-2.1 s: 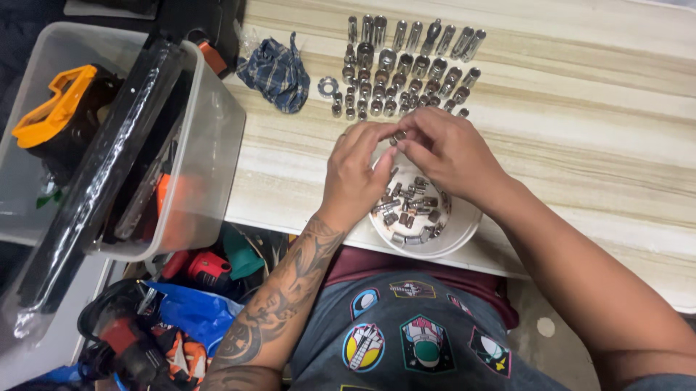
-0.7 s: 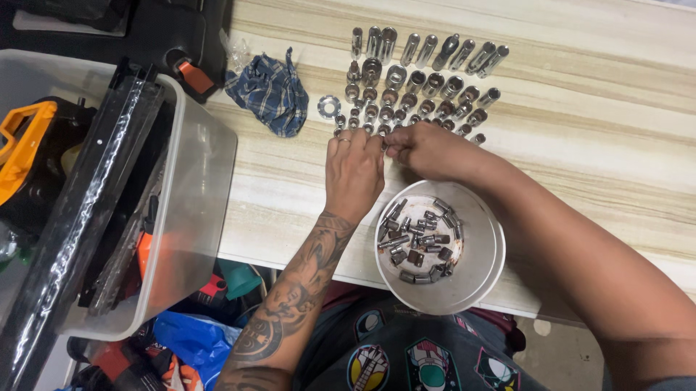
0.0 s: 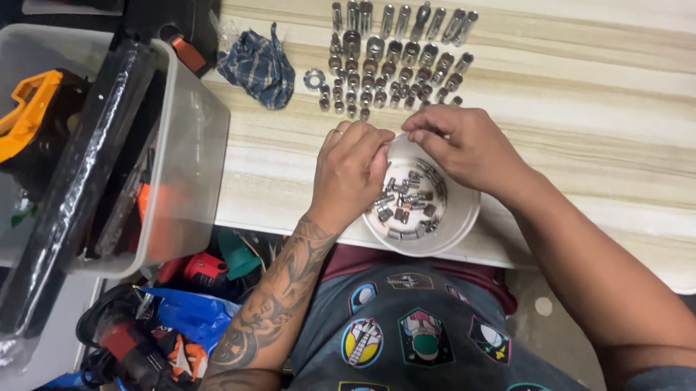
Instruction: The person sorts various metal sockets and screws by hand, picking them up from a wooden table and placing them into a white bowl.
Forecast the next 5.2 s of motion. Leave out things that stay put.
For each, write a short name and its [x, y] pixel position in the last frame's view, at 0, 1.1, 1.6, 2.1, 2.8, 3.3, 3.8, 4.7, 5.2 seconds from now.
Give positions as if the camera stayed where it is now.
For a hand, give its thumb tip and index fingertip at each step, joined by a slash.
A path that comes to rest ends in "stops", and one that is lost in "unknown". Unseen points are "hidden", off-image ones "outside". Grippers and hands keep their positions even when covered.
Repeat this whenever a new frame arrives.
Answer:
short steel socket: hidden hidden [399, 196] [384, 106] [380, 113] [382, 121] stops
left hand: [383, 150]/[389, 140] [392, 177]/[400, 169] [395, 173]/[400, 165] [373, 113]/[374, 104] [368, 130]/[373, 111] [371, 123]/[376, 113] [390, 167]/[399, 157] [390, 174]/[401, 164] [391, 178]/[405, 166]
right hand: [415, 136]/[408, 129] [398, 224]/[402, 218] [406, 209]/[401, 190] [395, 111]/[396, 100] [390, 118]/[385, 110] [396, 103]/[399, 95] [425, 174]/[424, 170] [421, 204]/[407, 196] [428, 233]/[427, 230]

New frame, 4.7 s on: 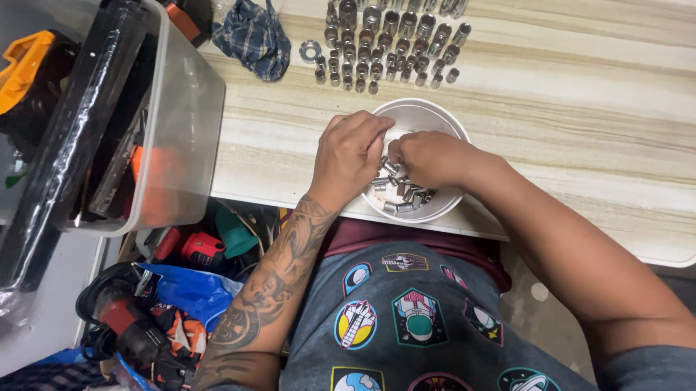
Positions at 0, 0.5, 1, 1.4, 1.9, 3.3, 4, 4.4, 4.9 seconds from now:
left hand: [378, 134]/[389, 124] [379, 139]/[393, 125] [378, 137]/[390, 124] [378, 134]/[390, 124] [376, 134]/[389, 122] [382, 117]/[386, 98] [373, 109]/[380, 101] [371, 129]/[388, 118] [375, 134]/[387, 113]
right hand: [411, 173]/[398, 165] [417, 201]/[416, 199] [412, 208]/[415, 199] [412, 210]/[422, 201] [413, 202]/[416, 196] [397, 96]/[397, 85] [416, 113]/[418, 110] [419, 156]/[422, 152] [420, 160]/[410, 143]

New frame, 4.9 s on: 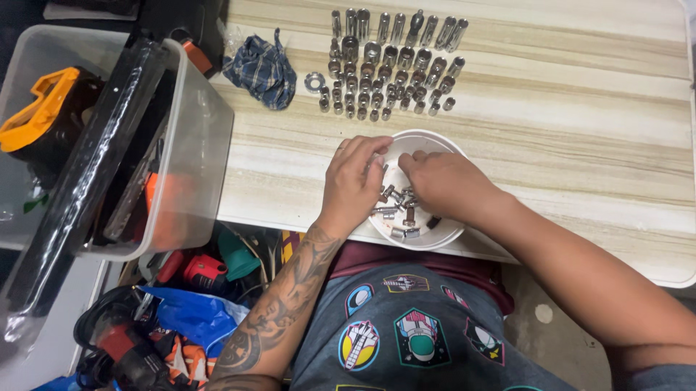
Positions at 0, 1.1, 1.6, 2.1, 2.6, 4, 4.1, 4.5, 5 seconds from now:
left hand: [377, 159]/[387, 141] [388, 143]/[394, 131] [389, 140]/[393, 130] [384, 149]/[396, 138] [376, 162]/[395, 150] [403, 130]/[411, 122] [402, 134]/[409, 126] [398, 137]/[405, 128] [399, 128]/[406, 120]
right hand: [420, 183]/[410, 168] [404, 125]/[405, 117] [410, 120]/[410, 116] [417, 164]/[418, 161] [420, 212]/[406, 204] [426, 120]/[425, 113] [423, 123]/[419, 116] [419, 123]/[419, 118] [435, 111]/[437, 105]

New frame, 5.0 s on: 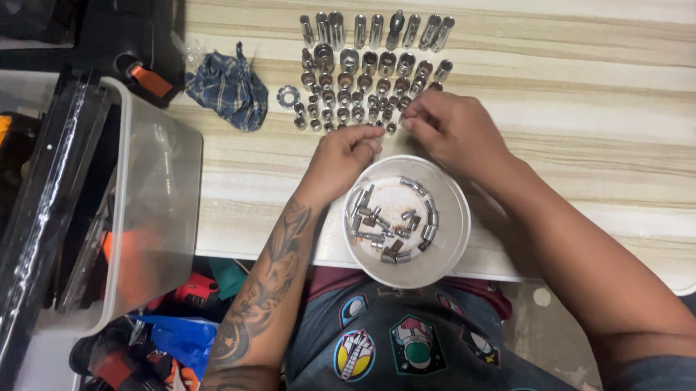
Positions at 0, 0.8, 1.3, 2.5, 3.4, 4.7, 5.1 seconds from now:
left hand: [374, 142]/[381, 132] [360, 192]/[380, 181] [364, 189]/[381, 182] [362, 191]/[382, 185] [385, 157]/[399, 152] [397, 197]/[409, 188] [397, 195]/[408, 190]
right hand: [407, 124]/[410, 117] [393, 219]/[382, 207] [406, 218]/[406, 210] [401, 248]/[392, 234] [423, 140]/[432, 133] [421, 218]/[417, 212] [428, 228]/[412, 208]

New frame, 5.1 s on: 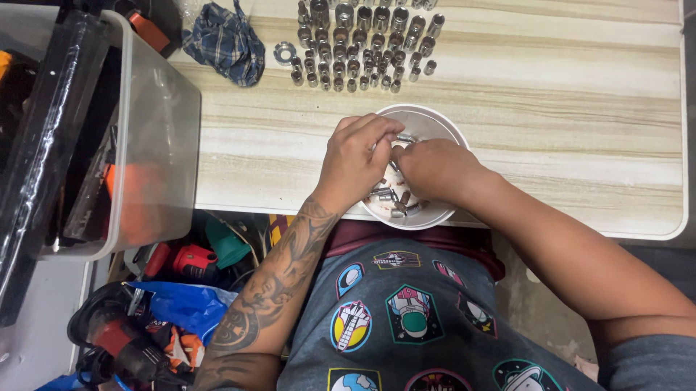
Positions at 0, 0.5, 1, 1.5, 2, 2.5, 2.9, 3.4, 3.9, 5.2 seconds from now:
small dark steel socket: hidden hidden [433, 85] [409, 89] stops
left hand: [387, 136]/[398, 130] [384, 133]/[396, 121] [373, 97]/[380, 86] [384, 104]/[392, 97] [392, 105]/[397, 89] [397, 97]/[406, 86] [405, 171]/[420, 154] [409, 160]/[410, 147] [407, 165]/[406, 149] [370, 111]/[364, 96]
right hand: [416, 178]/[402, 160] [420, 164]/[396, 141] [418, 97]/[435, 81] [409, 95]/[414, 84] [411, 93]/[417, 82] [426, 86]/[433, 77] [440, 129]/[440, 123] [434, 142]/[436, 140] [432, 146]/[434, 146] [391, 116]/[381, 103]

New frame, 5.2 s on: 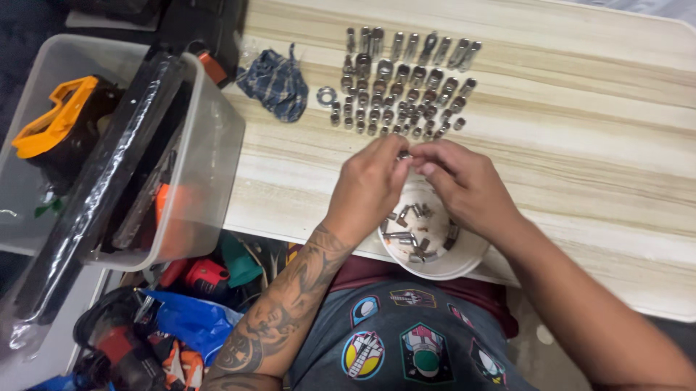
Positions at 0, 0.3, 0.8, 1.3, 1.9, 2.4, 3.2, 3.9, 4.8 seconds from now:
tiny chrome socket: [403, 156] [362, 139] [347, 130] [347, 136] [348, 143] stops
small chrome socket: hidden hidden hidden hidden hidden hidden hidden [446, 193] [373, 145]
left hand: [408, 162]/[404, 149] [362, 143]/[360, 131] [349, 137]/[344, 125] [356, 139]/[350, 128] [437, 226]/[448, 214] [446, 249]/[445, 242] [452, 251]/[454, 244] [439, 191]/[421, 190] [376, 175]/[368, 143]
right hand: [424, 167]/[415, 155] [379, 144]/[369, 137] [367, 149]/[354, 137] [374, 138]/[362, 121] [462, 197]/[452, 189] [474, 194]/[465, 187] [475, 196]/[466, 188] [456, 201]/[451, 183] [378, 145]/[376, 139]

